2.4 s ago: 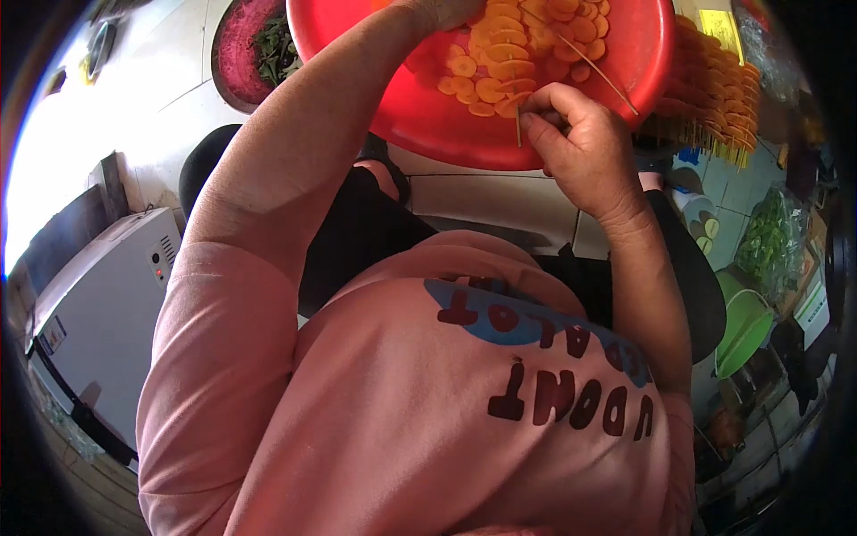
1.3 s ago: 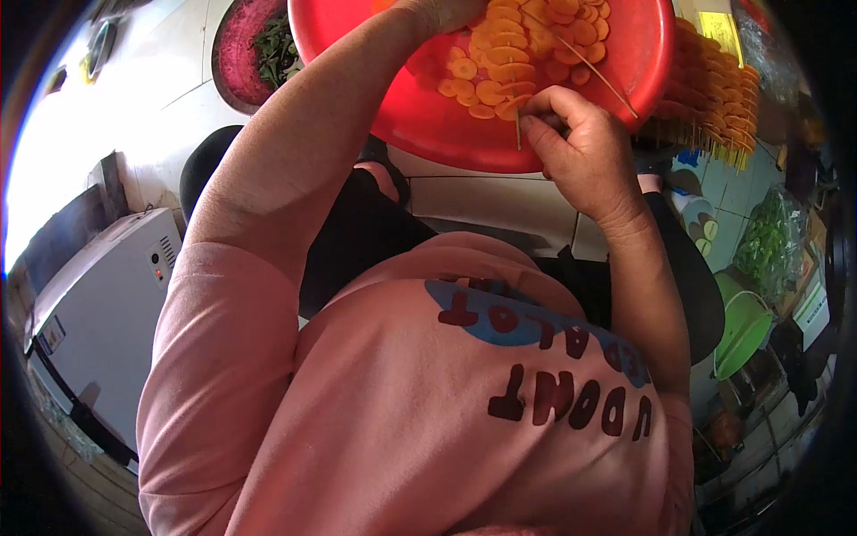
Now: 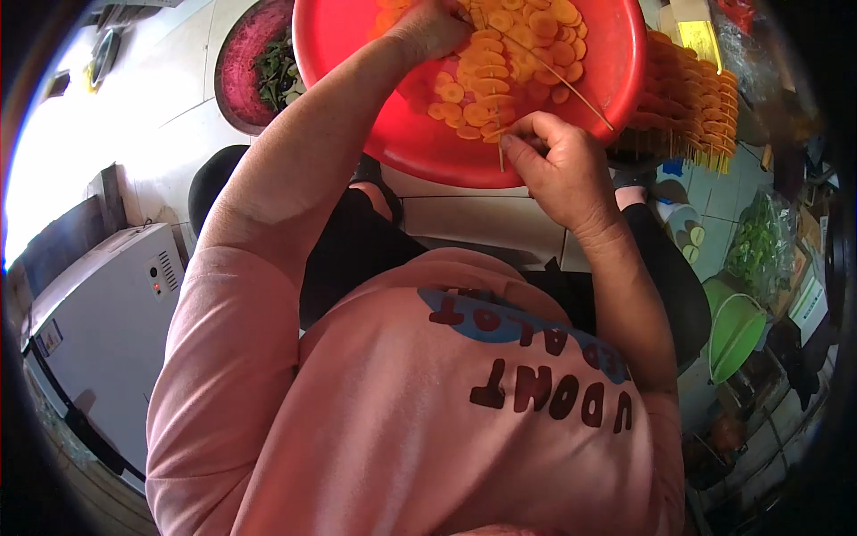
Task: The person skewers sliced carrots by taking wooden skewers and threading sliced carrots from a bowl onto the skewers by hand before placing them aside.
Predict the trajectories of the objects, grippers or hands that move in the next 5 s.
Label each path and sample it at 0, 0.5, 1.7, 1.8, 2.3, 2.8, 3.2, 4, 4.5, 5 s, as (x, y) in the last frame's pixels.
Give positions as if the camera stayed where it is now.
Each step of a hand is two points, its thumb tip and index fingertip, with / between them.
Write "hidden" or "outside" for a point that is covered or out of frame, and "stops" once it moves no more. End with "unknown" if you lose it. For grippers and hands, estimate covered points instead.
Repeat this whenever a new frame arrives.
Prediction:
wooden skewer with carrot slices: (490, 83) (494, 77) (538, 55) (534, 58) (514, 60) (498, 59) (509, 58) (547, 37) (539, 46) (543, 42)
left hand: (464, 32)/(468, 32) (462, 21)/(468, 18) (428, 4)/outside (429, 25)/(432, 10) (430, 83)/(441, 75) outside outside outside (469, 48)/(468, 39) (461, 64)/(461, 56)
right hand: (509, 139)/(514, 137) (518, 148)/(530, 145) (585, 153)/(569, 142) (584, 148)/(569, 136) (566, 145)/(553, 137) (558, 159)/(547, 155) (565, 159)/(552, 153) (595, 143)/(580, 130) stops

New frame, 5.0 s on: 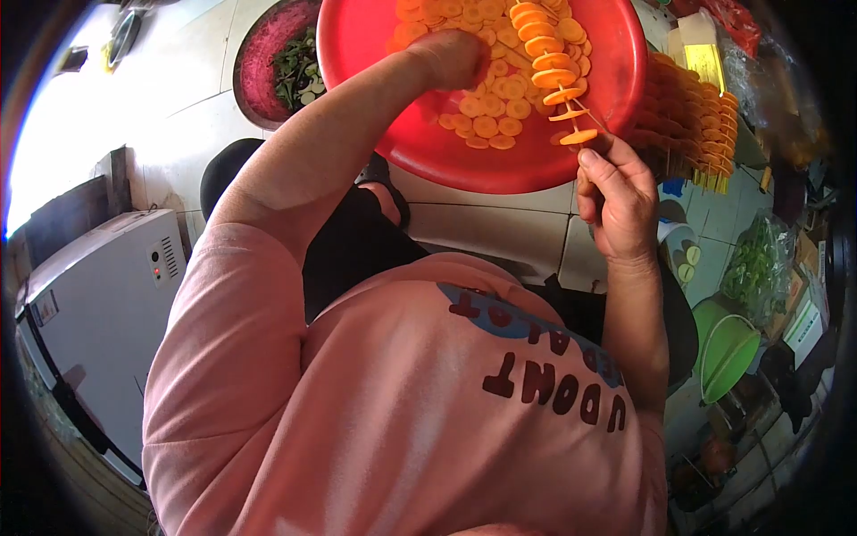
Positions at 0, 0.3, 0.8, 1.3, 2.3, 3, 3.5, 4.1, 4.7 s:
wooden skewer with carrot slices: (550, 60) (551, 61) (554, 61) (553, 63) (524, 54) (538, 54) (548, 55) (526, 62) (512, 54)
left hand: (474, 76)/(474, 70) (478, 80)/(481, 71) (511, 111)/(518, 105) (517, 106)/(529, 100) outside outside outside (429, 84)/(430, 66) outside

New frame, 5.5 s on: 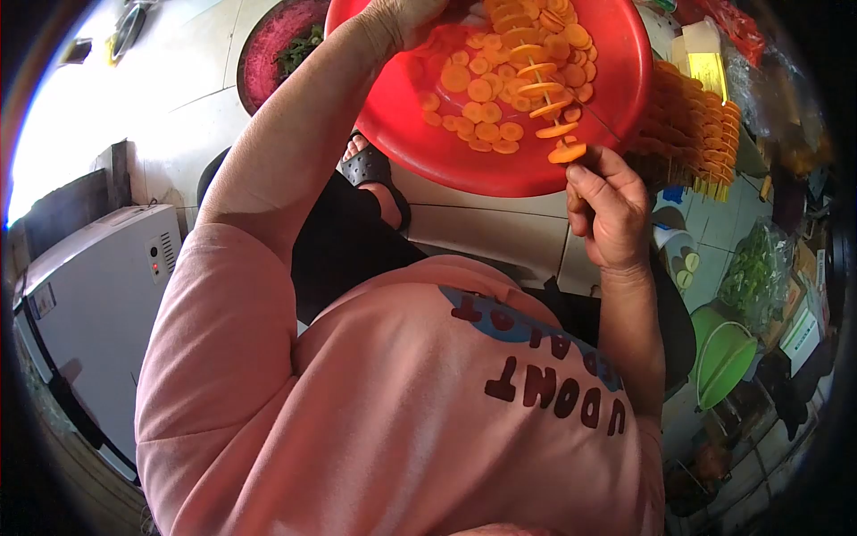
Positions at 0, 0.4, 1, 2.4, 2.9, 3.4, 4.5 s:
wooden skewer with carrot slices: (530, 60) (534, 62) (699, 80) (721, 180) hidden hidden hidden
left hand: outside outside outside (686, 214)/(693, 220) (96, 323)/(96, 307) unknown
right hand: (578, 166)/(565, 156) (580, 167)/(567, 158) (696, 155)/(685, 147) (677, 219)/(688, 202) (749, 411)/(754, 397) (721, 130)/(709, 14) unknown

